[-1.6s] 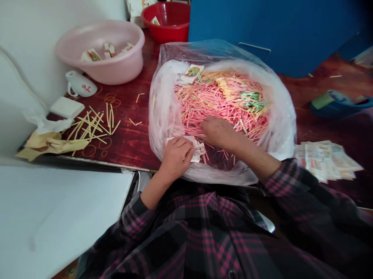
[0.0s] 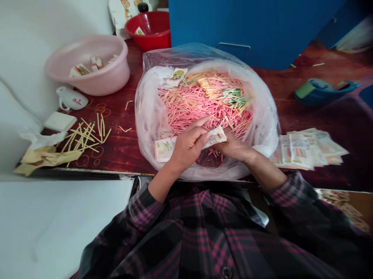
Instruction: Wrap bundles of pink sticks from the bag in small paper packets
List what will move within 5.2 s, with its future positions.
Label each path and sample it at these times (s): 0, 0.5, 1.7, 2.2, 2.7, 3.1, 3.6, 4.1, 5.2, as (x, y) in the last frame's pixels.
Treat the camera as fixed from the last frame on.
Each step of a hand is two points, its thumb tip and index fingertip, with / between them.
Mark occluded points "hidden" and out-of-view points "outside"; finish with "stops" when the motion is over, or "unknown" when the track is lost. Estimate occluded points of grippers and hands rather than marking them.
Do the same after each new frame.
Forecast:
small printed paper packet: (214, 137) (196, 131) (209, 122) (202, 126) (204, 131) (209, 134) (211, 136) (214, 141) (212, 141)
bundle of pink sticks: hidden hidden (213, 138) (223, 128) (228, 132) (223, 143) (250, 125) (236, 124) (233, 134)
left hand: (210, 133)/(210, 140) (188, 125)/(200, 117) (208, 121)/(202, 130) (199, 125)/(195, 127) (202, 132)/(194, 135) (207, 138)/(207, 141) (208, 134)/(199, 139) (213, 136)/(205, 141) (213, 136)/(206, 140)
right hand: (203, 142)/(207, 146) (215, 107)/(209, 118) (201, 139)/(211, 148) (209, 127)/(216, 137) (207, 133)/(210, 132) (202, 143)/(220, 153) (270, 91)/(248, 114) (249, 104)/(224, 114) (251, 123)/(230, 129)

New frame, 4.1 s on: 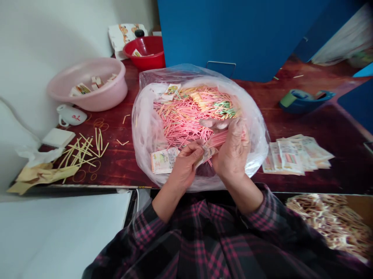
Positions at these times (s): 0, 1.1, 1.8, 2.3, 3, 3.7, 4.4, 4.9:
small printed paper packet: (205, 154) (204, 155) (206, 152) (204, 155) (201, 147) (207, 145) (300, 147) (290, 158)
bundle of pink sticks: (224, 137) (221, 147) (219, 145) (210, 150) hidden hidden hidden hidden
left hand: (206, 148)/(199, 152) (205, 148)/(200, 152) (206, 148)/(201, 152) (207, 149)/(201, 152) (199, 140)/(191, 140) (211, 152)/(207, 144) (167, 159)/(168, 158) (167, 155)/(169, 157)
right hand: (234, 120)/(214, 128) (235, 138)/(219, 142) (230, 130)/(217, 136) (207, 133)/(200, 132) (210, 136)/(209, 132) (216, 146)/(209, 143) (295, 144)/(292, 143) (203, 152)/(203, 157)

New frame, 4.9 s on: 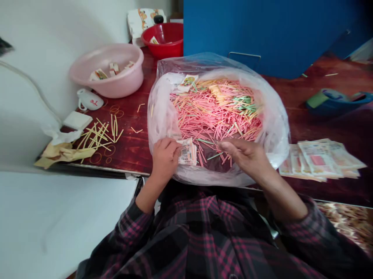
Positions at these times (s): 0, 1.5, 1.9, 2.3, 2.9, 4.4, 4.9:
small printed paper packet: (185, 152) (196, 156) (195, 156) (194, 157) (186, 150) (195, 159) (195, 160)
left hand: (179, 146)/(181, 148) (191, 150)/(194, 153) (192, 150)/(195, 151) (190, 150)/(195, 150) (182, 142)/(188, 142) (197, 154)/(198, 157) (199, 154)/(198, 158)
right hand: (221, 145)/(218, 150) (190, 126)/(185, 130) (181, 128)/(179, 126) (180, 135)/(179, 135) (209, 137)/(203, 134) (200, 131)/(209, 127) (200, 133)/(207, 129)

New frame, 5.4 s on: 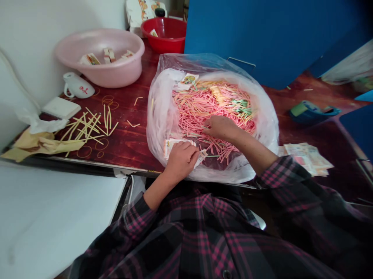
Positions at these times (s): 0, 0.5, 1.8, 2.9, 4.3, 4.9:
small printed paper packet: (199, 156) (200, 156) (200, 156) (218, 154) (199, 141) (202, 147)
bundle of pink sticks: hidden hidden hidden (224, 135) (230, 137) (236, 131)
left hand: (199, 151)/(197, 155) (199, 151)/(198, 156) (200, 151)/(198, 155) (221, 149)/(217, 154) (200, 137)/(193, 140) (204, 142)/(198, 145)
right hand: (205, 129)/(208, 131) (205, 132)/(214, 130) (208, 134)/(210, 132) (214, 140)/(212, 142) (218, 142)/(226, 144) (225, 131)/(229, 143)

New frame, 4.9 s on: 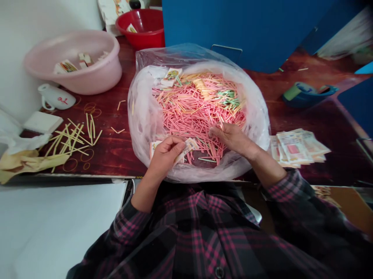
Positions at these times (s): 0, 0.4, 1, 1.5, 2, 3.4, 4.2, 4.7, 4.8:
small printed paper packet: (186, 148) (198, 143) (204, 137) (193, 125) (202, 137) (201, 141) (202, 142) (206, 144) (206, 144)
bundle of pink sticks: (221, 127) (219, 132) (218, 133) (218, 140) (225, 128) (235, 134) (247, 125) (236, 127) (230, 130)
left hand: (187, 144)/(183, 146) (198, 137)/(193, 143) (204, 132)/(200, 137) (193, 122)/(189, 127) unknown
right hand: (208, 129)/(217, 140) (207, 140)/(215, 150) (208, 142)/(214, 153) (206, 146)/(212, 150) (214, 119)/(210, 131) (219, 126)/(214, 131) (242, 107)/(225, 126) (241, 101)/(210, 119) (246, 107)/(217, 123)

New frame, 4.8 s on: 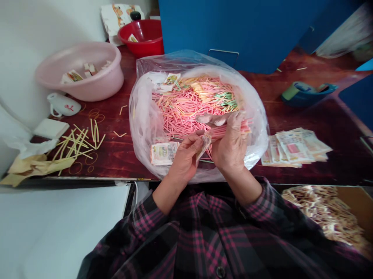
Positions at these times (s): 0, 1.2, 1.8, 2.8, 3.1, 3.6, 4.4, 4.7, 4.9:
small printed paper packet: (203, 146) (202, 140) (210, 139) (205, 143) (206, 145) (206, 148) (201, 159) (197, 154) (197, 148)
bundle of pink sticks: (224, 131) (207, 136) hidden hidden hidden hidden hidden hidden hidden
left hand: (205, 137)/(198, 144) (202, 137)/(196, 137) (209, 147)/(205, 148) (203, 146)/(204, 147) (206, 149)/(206, 150) (204, 150)/(206, 151) (203, 157)/(197, 164) (197, 151)/(194, 156) (198, 147)/(197, 149)
right hand: (238, 109)/(212, 125) (201, 138)/(200, 134) (207, 138)/(209, 144) (215, 139)/(213, 140) (213, 143)/(215, 138) (213, 145)/(209, 145) (206, 145)/(207, 148) (223, 111)/(222, 115) (209, 130)/(209, 136)

